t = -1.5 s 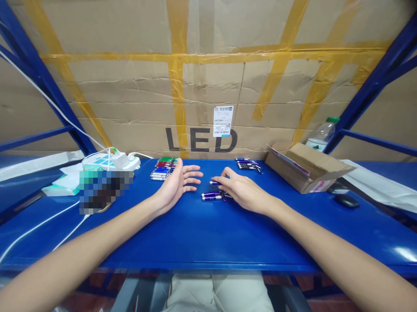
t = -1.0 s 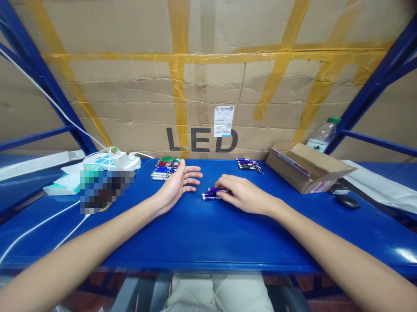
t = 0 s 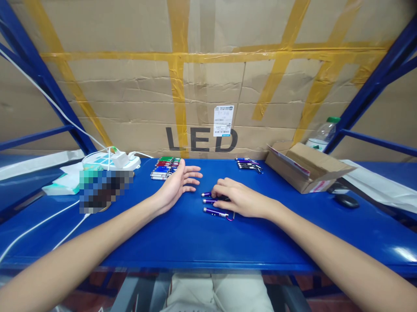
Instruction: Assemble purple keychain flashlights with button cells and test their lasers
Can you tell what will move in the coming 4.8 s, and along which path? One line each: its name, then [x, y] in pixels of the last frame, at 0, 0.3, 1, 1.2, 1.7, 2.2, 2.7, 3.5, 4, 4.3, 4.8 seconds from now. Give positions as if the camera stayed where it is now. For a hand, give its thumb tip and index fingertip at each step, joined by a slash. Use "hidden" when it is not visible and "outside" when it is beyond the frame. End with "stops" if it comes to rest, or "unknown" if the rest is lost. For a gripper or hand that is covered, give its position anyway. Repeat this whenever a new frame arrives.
purple keychain flashlight: [212, 202] [217, 190] [217, 184] [215, 189] [215, 190] [216, 191] [218, 185] [218, 184] [216, 188] stops
right hand: [214, 203]/[216, 201] [217, 193]/[218, 194] [217, 189]/[209, 187] [216, 193]/[207, 192] [215, 195]/[209, 197] [216, 195]/[211, 197] [219, 190]/[211, 190] [218, 189]/[208, 185] [218, 193]/[207, 190] [216, 195]/[206, 192] [215, 195]/[206, 193]

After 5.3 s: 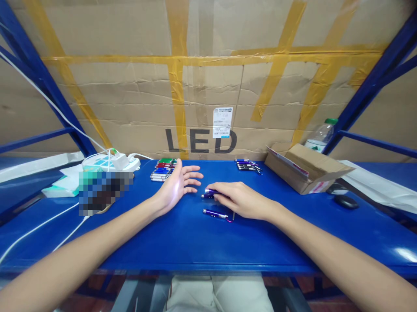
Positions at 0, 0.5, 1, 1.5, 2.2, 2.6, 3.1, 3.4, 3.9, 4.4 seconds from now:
purple keychain flashlight: [214, 192] [215, 190] [215, 190] [215, 190] [214, 193] [214, 194] [215, 200] [214, 206] [214, 210] [214, 210]
right hand: [215, 196]/[205, 193] [216, 195]/[207, 193] [217, 195]/[207, 193] [216, 195]/[207, 192] [216, 198]/[206, 196] [216, 198]/[206, 197] [215, 204]/[207, 200] [213, 210]/[212, 207] [213, 199]/[204, 196] [214, 196]/[213, 196]

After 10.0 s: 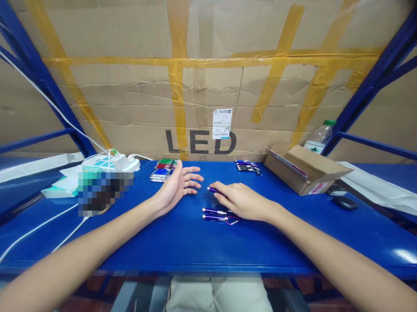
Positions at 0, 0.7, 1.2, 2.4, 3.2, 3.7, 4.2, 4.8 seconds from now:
purple keychain flashlight: [214, 218] [214, 218] [214, 218] [214, 218] [214, 218] [214, 218] [213, 217] [214, 208]
purple keychain flashlight: [216, 191] [214, 191] [214, 194] [214, 193] [215, 195] [215, 200] [214, 209] [218, 200]
right hand: [215, 195]/[210, 192] [216, 196]/[211, 195] [216, 198]/[211, 198] [215, 197]/[209, 195] [216, 198]/[210, 198] [215, 205]/[215, 203] [211, 226]/[212, 211] [211, 208]/[216, 201]

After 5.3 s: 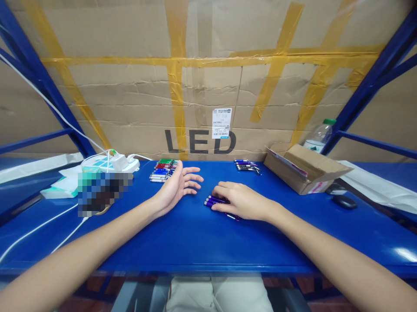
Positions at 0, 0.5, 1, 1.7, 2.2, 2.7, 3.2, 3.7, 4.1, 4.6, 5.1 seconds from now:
purple keychain flashlight: [214, 208] [220, 197] [242, 178] [244, 176] [245, 175] [245, 175] [245, 174] [248, 173] stops
purple keychain flashlight: [216, 204] [220, 193] [242, 175] [244, 174] [245, 173] [245, 172] [245, 171] [247, 171] stops
purple keychain flashlight: [218, 200] [221, 191] [243, 172] [244, 171] [244, 170] [244, 170] [244, 168] [246, 168] stops
left hand: [182, 158]/[201, 170] [183, 158]/[201, 170] [183, 158]/[201, 170] [183, 158]/[201, 170] [183, 158]/[201, 170] [184, 158]/[202, 170] [186, 159]/[202, 171] [212, 195]/[213, 197] [174, 177]/[183, 172] [161, 178]/[167, 176] [162, 180]/[170, 177]
right hand: [212, 207]/[214, 200] [219, 198]/[219, 193] [243, 178]/[241, 177] [247, 176]/[242, 174] [250, 175]/[245, 172] [251, 175]/[245, 172] [252, 173]/[245, 170] [242, 175]/[235, 172] [234, 181]/[228, 179] stops

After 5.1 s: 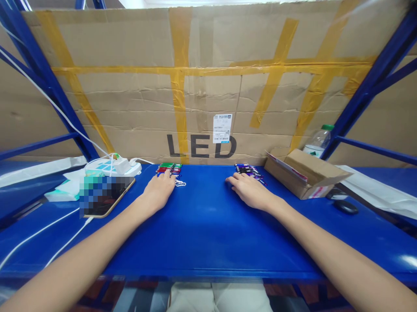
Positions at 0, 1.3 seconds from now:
bunch of silver keychain flashlights: [166, 183] [213, 212]
left hand: [163, 184]/[172, 181] [213, 219]/[218, 207]

